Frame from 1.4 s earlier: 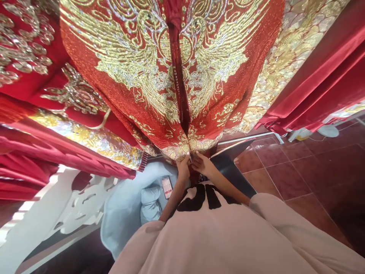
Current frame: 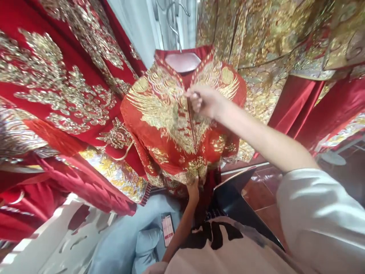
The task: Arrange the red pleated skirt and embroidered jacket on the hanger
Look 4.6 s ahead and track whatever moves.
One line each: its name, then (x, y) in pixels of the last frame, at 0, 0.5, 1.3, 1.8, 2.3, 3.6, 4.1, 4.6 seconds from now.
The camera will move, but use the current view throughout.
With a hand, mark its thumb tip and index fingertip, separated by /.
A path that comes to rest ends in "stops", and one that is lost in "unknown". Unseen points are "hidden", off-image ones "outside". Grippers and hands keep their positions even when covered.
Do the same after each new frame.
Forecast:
red jacket with gold embroidery: (185, 126) (187, 124) (194, 123) (190, 127) (188, 127) (235, 159) (240, 177) (244, 191)
red pleated skirt: hidden hidden (198, 190) (198, 190) (198, 190) (198, 190) (198, 190) (185, 140)

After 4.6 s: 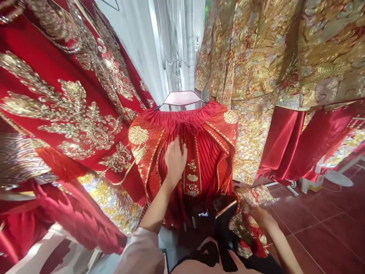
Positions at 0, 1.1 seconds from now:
red jacket with gold embroidery: (250, 221) (252, 234)
red pleated skirt: (185, 164) (189, 172)
left hand: (183, 145)/(179, 139) (191, 146)/(192, 141)
right hand: (249, 207)/(247, 207) (203, 139)/(191, 132)

